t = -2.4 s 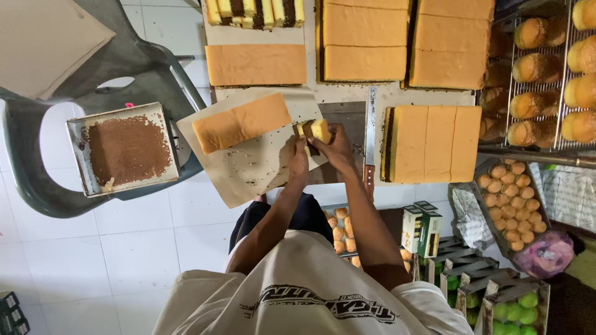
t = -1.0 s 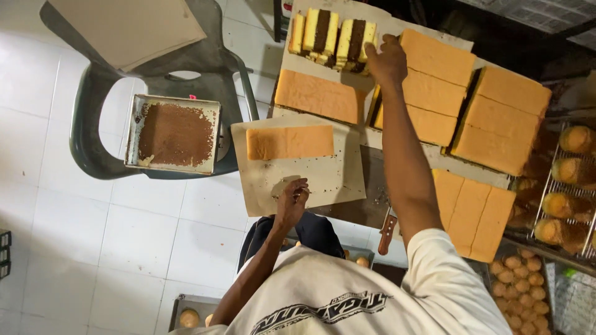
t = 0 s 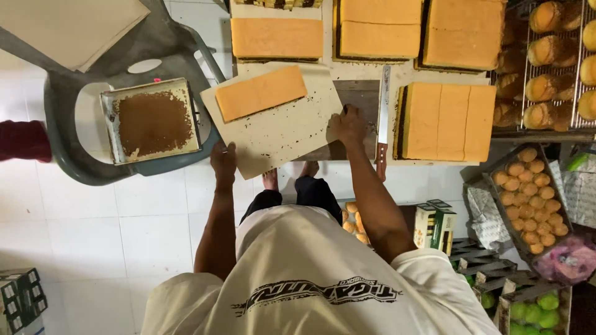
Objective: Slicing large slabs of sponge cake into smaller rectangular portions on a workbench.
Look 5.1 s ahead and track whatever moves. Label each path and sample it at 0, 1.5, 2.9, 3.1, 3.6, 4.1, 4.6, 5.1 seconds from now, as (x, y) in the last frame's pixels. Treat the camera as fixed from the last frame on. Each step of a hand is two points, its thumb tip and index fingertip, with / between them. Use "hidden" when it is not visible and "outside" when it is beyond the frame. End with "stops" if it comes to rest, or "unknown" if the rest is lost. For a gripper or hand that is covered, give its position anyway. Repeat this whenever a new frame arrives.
rectangular strip of layered sponge cake: (261, 92) (272, 95) stops
long knife with wooden handle: (384, 123) (384, 123) (363, 108) (341, 116) (329, 125) (331, 130) stops
left hand: (231, 142)/(225, 138) (229, 143)/(213, 129) (261, 142)/(252, 121) (287, 139)/(278, 110) (310, 127)/(309, 79) (308, 125)/(309, 78) (308, 121)/(310, 77) (307, 110)/(307, 67)
right hand: (333, 116)/(348, 103) (350, 137)/(350, 119) (352, 156)/(346, 155) (336, 164)/(339, 162) (324, 175)/(330, 159) stops

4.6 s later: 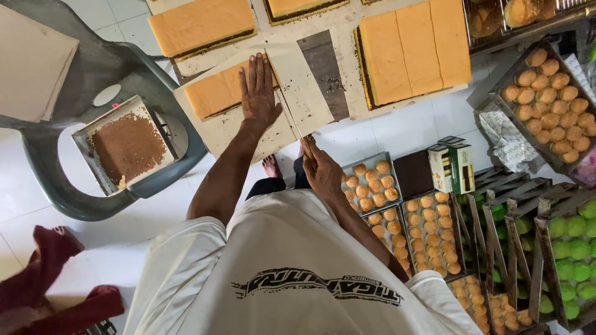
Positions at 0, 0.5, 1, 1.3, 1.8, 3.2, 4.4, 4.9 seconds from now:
long knife with wooden handle: (290, 112) (289, 111) (291, 110) (287, 102) (289, 109) (288, 107) (283, 99) (285, 106)
left hand: (281, 105)/(264, 59) (276, 95)/(258, 50) (281, 92)/(258, 51) (278, 91)/(258, 52) (277, 90)/(258, 52) (277, 94)/(258, 53) (270, 87)/(260, 56) (274, 86)/(260, 54)
right hand: (306, 160)/(310, 137) (306, 161)/(310, 138) (307, 158)/(310, 136) (304, 151)/(305, 130) (305, 154)/(308, 134) (307, 159)/(312, 137) (300, 148)/(300, 125) (303, 153)/(304, 132)

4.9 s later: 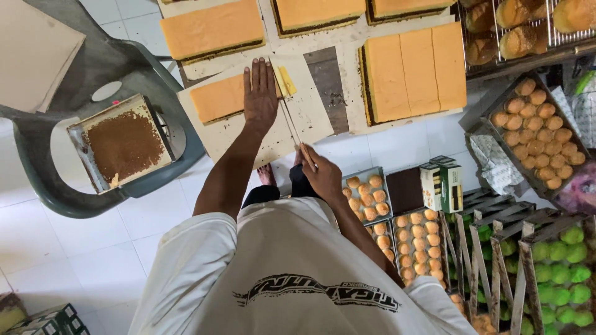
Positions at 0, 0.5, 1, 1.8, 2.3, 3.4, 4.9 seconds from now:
long knife with wooden handle: (290, 115) (291, 122) (285, 110) (288, 111) (290, 122) (353, 125) (341, 104)
thin yellow cake trimmings: (286, 81) (286, 81) (286, 81) (286, 81) (286, 81) hidden (136, 135)
left hand: (278, 96)/(267, 64) (269, 94)/(266, 64) (268, 95)/(266, 64) (269, 96)/(267, 62) (267, 96)/(266, 65) (302, 93)/(308, 83) (150, 129)/(142, 125)
right hand: (304, 162)/(305, 142) (305, 167)/(305, 147) (299, 155)/(302, 136) (304, 156)/(304, 136) (307, 167)/(308, 148) (350, 175)/(357, 159) (336, 156)/(340, 149)

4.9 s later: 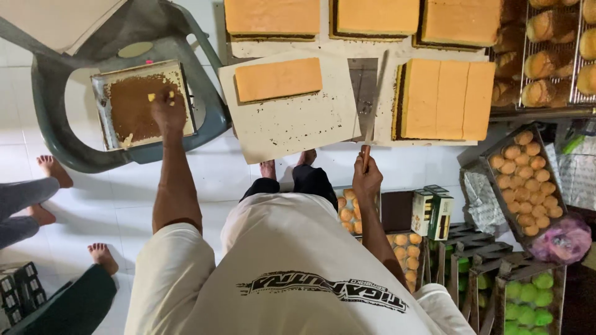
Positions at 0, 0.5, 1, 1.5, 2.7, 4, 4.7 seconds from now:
beige paper sheet: (290, 105) (286, 107) (287, 109) (296, 115) (318, 121) (329, 113) (336, 121)
rectangular strip of layered sponge cake: (278, 80) (275, 81) (278, 83) (285, 94) (300, 117) (314, 124) (323, 140)
long knife with wooden handle: (374, 110) (374, 104) (374, 108) (374, 125) (355, 144) (357, 139) (382, 144)
left hand: (177, 93)/(170, 86) (225, 105)/(226, 105) (231, 107)/(226, 105) (239, 124)/(239, 116) (269, 153)/(267, 150) (284, 148)/(305, 155) (296, 139)/(305, 150)
right hand: (359, 158)/(362, 154) (344, 148)/(350, 148) (330, 143)/(340, 140) (332, 154)/(338, 152) (310, 185)/(317, 178) (316, 172)/(320, 170) (341, 180)/(345, 176)

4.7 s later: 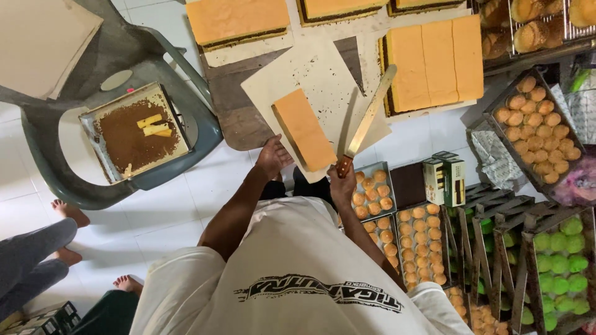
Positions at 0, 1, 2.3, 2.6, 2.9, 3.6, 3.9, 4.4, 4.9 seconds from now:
beige paper sheet: (315, 107) (308, 106) (245, 96) (249, 97) (249, 97) (249, 97) (249, 97) (248, 103) (247, 95)
rectangular strip of layered sponge cake: (304, 129) (303, 136) (271, 118) (272, 119) (272, 119) (272, 119) (272, 119) (270, 125) (270, 113)
long knife with wooden handle: (367, 121) (369, 105) (305, 43) (334, 57) (328, 107) (344, 106) (333, 74) (324, 71) (325, 113)
left hand: (280, 134)/(292, 142) (245, 113)/(242, 109) (216, 152)/(216, 155) (206, 158)/(192, 154) (279, 146)/(261, 116) (220, 148)/(181, 150) (194, 115)/(180, 111) (189, 100)/(187, 100) (274, 144)/(256, 111)
right hand: (332, 166)/(336, 161) (344, 161)/(347, 151) (317, 97)/(322, 87) (330, 111)/(337, 118) (330, 160)/(333, 160) (334, 156)/(341, 152) (329, 126)/(339, 124) (324, 126)/(332, 124) (327, 163)/(327, 159)

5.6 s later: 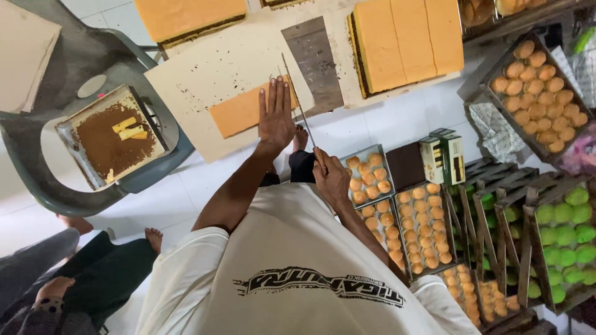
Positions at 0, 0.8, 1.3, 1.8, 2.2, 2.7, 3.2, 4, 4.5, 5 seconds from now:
long knife with wooden handle: (304, 114) (302, 118) (301, 117) (300, 111) (295, 102) (292, 100) (292, 103) (294, 105) (294, 106) (299, 123)
left hand: (289, 114)/(283, 83) (284, 110)/(280, 79) (289, 116)/(280, 78) (293, 106)/(275, 66) (293, 102)/(275, 64) (291, 108)/(274, 69) (291, 102)/(272, 65) (278, 96)/(274, 68) stops
right hand: (318, 164)/(319, 147) (316, 165)/(317, 148) (315, 166)/(317, 149) (314, 160)/(315, 145) (312, 152)/(313, 137) (308, 147)/(308, 131) (308, 149)/(308, 136) (312, 152)/(312, 139) (310, 153)/(310, 142) (318, 167)/(317, 153)

